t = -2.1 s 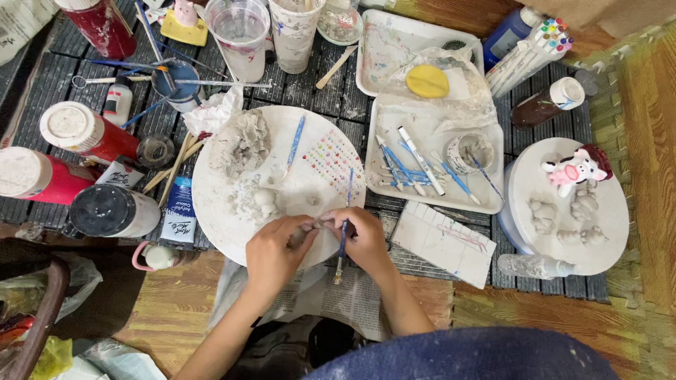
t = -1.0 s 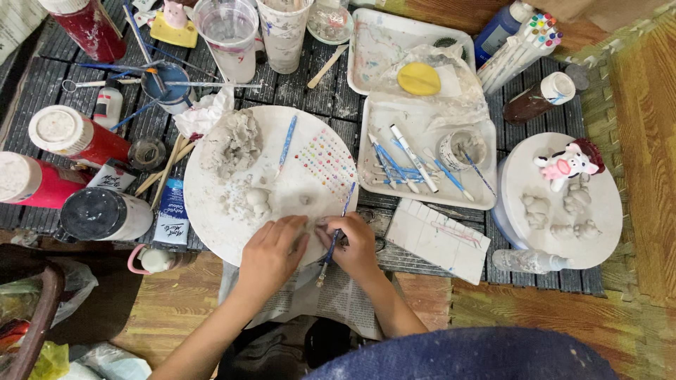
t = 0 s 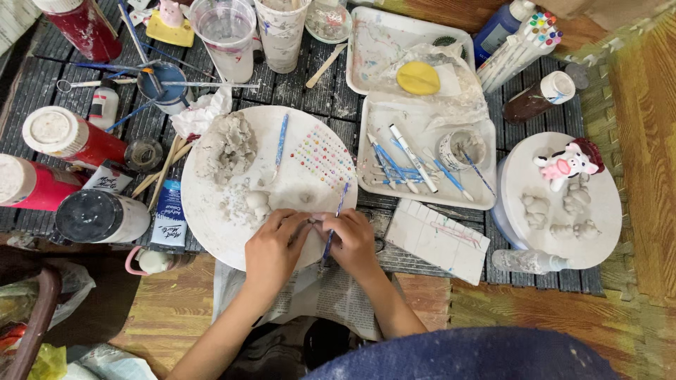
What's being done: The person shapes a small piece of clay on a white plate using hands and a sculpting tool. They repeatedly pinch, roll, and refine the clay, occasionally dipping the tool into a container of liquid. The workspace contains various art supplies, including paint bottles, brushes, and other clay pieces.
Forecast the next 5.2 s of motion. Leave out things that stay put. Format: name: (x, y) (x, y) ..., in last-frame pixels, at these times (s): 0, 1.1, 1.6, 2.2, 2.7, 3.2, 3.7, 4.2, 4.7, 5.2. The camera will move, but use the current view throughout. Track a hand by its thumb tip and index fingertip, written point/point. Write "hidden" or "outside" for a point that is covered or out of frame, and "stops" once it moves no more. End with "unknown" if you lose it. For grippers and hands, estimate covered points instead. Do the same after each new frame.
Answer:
blue-handled paintbrush: (334, 227) (332, 229) (334, 228) (368, 223) (349, 238) (355, 214) (344, 236) (339, 232) (335, 237) (348, 235)
left hand: (307, 227)/(305, 216) (302, 233)/(299, 224) (303, 235)/(297, 209) (306, 238)/(298, 226) (312, 233)/(308, 223) (313, 235)/(306, 226) (306, 237)/(304, 219) (308, 235)/(306, 223) (307, 235)/(306, 226) (297, 242)/(298, 227)
right hand: (314, 225)/(328, 227) (312, 228)/(328, 224) (313, 228)/(331, 221) (349, 222)/(344, 225) (323, 230)/(323, 228) (338, 218)/(334, 219) (317, 241)/(335, 228) (313, 238)/(330, 232) (319, 236)/(327, 237) (327, 232)/(343, 235)

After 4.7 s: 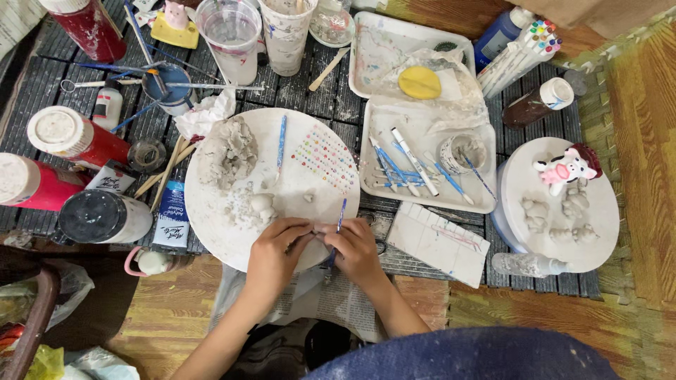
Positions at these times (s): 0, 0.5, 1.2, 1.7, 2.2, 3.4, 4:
blue-handled paintbrush: (336, 239) (349, 237) (331, 248) (339, 238) (336, 231) (345, 228) (343, 229)
left hand: (308, 236)/(307, 228) (299, 243)/(299, 229) (305, 241)/(300, 214) (300, 239)/(300, 212) (304, 244)/(298, 213) (311, 241)/(306, 215) (306, 242)/(296, 216)
right hand: (320, 237)/(328, 239) (328, 233)/(345, 237) (319, 257)/(328, 253) (314, 239)/(336, 240) (311, 236)/(331, 236) (318, 234)/(342, 230) (314, 233)/(336, 231)

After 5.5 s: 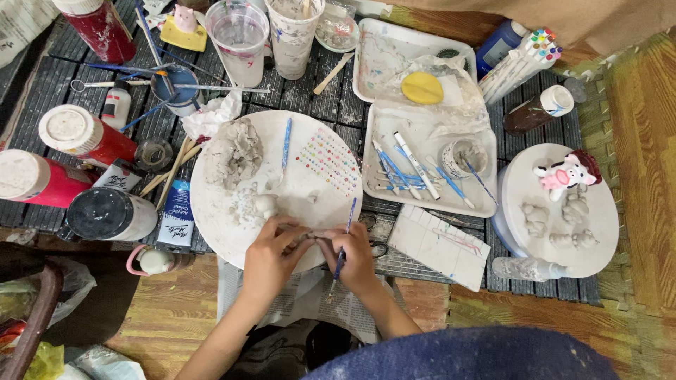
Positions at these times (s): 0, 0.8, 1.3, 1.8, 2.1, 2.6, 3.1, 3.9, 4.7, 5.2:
blue-handled paintbrush: (342, 250) (340, 246) (340, 247) (345, 243) (342, 239) (341, 242) (342, 243) (344, 242) (347, 237) (322, 221)
left hand: (309, 243)/(304, 230) (304, 245)/(303, 235) (308, 247)/(305, 237) (305, 247)/(307, 232) (303, 247)/(305, 237) (296, 246)/(304, 232) (301, 249)/(304, 218) (304, 243)/(297, 211) (313, 242)/(305, 219) (309, 245)/(302, 220)
right hand: (318, 240)/(337, 246) (314, 244)/(336, 245) (316, 244)/(337, 246) (318, 238)/(341, 243) (315, 244)/(337, 240) (316, 248)/(333, 241) (314, 246)/(338, 244) (320, 242)/(341, 242) (320, 234)/(327, 235) (316, 228)/(314, 224)

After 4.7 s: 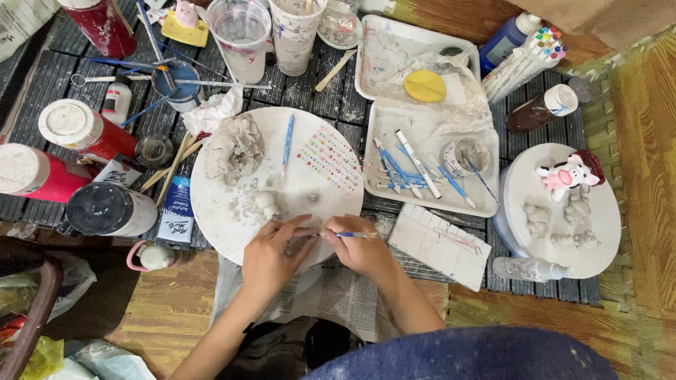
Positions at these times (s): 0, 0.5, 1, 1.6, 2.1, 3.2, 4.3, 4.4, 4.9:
blue-handled paintbrush: (349, 234) (323, 218) (348, 247) (342, 242) (340, 242) (319, 240) (336, 242) (338, 240) (340, 235)
left hand: (314, 239)/(307, 216) (310, 242)/(303, 217) (307, 245)/(309, 232) (304, 245)/(311, 223) (296, 245)/(297, 217) (301, 244)/(292, 206) (308, 240)/(302, 213) (307, 239)/(303, 212) (310, 237)/(306, 216)
right hand: (321, 231)/(329, 232) (317, 224)/(315, 221) (321, 244)/(338, 242) (315, 243)/(330, 235) (314, 243)/(330, 237) (321, 248)/(316, 246) (319, 237)/(332, 236) (319, 237)/(333, 235) (318, 236)/(333, 228)

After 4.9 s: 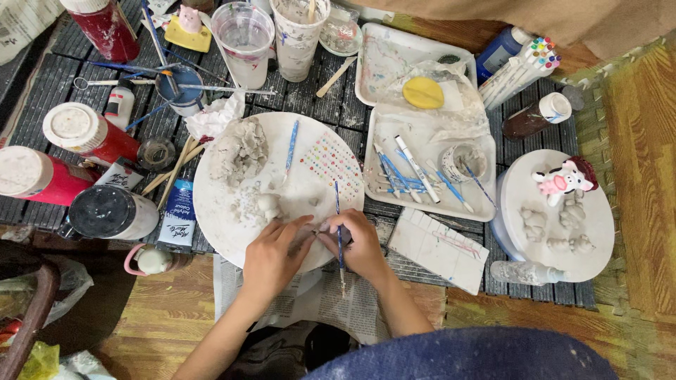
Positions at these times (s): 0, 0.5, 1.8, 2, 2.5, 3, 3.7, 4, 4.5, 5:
blue-handled paintbrush: (340, 236) (339, 237) (342, 239) (340, 239) (336, 242) (332, 241) (380, 236) (372, 241) (370, 239) (356, 225)
small gray clay piece: (316, 230) (315, 232) (320, 230) (316, 232) (309, 234) (308, 236) (306, 235) (301, 228) (305, 216) (306, 216)
left hand: (310, 238)/(307, 217) (312, 239)/(307, 221) (324, 261)/(312, 228) (313, 247)/(305, 232) (301, 246)/(298, 221) (303, 243)/(296, 222) (309, 248)/(299, 220) (303, 237)/(298, 213) (307, 230)/(300, 199) (307, 229)/(301, 206)
right hand: (319, 237)/(333, 229) (318, 239)/(332, 229) (328, 233)/(336, 230) (323, 238)/(335, 231) (319, 239)/(332, 236) (313, 242)/(327, 234) (365, 224)/(350, 226) (354, 231)/(344, 232) (349, 229)/(347, 228) (333, 224)/(335, 222)

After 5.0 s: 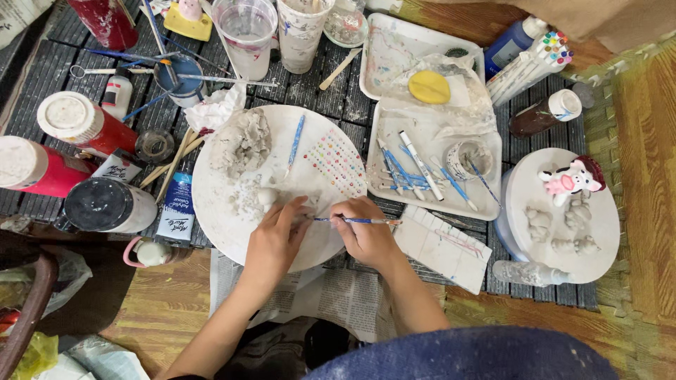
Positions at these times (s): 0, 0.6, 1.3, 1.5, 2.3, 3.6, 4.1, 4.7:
blue-handled paintbrush: (357, 221) (338, 210) (348, 233) (343, 231) (339, 227) (340, 225) (339, 229) (329, 216)
small gray clay piece: (306, 210) (311, 212) (304, 220) (308, 223) (309, 225) (311, 224) (309, 224) hidden
left hand: (307, 223)/(302, 200) (308, 221)/(302, 207) (303, 228)/(299, 214) (306, 231)/(302, 216) (307, 232)/(303, 218) (305, 239)/(299, 226) (302, 233)/(300, 220) (309, 235)/(306, 222)
right hand: (333, 219)/(335, 217) (319, 214)/(317, 206) (322, 231)/(331, 225) (316, 229)/(326, 223) (315, 230)/(324, 221) (318, 225)/(326, 217) (314, 227)/(325, 220) (315, 210)/(318, 199)

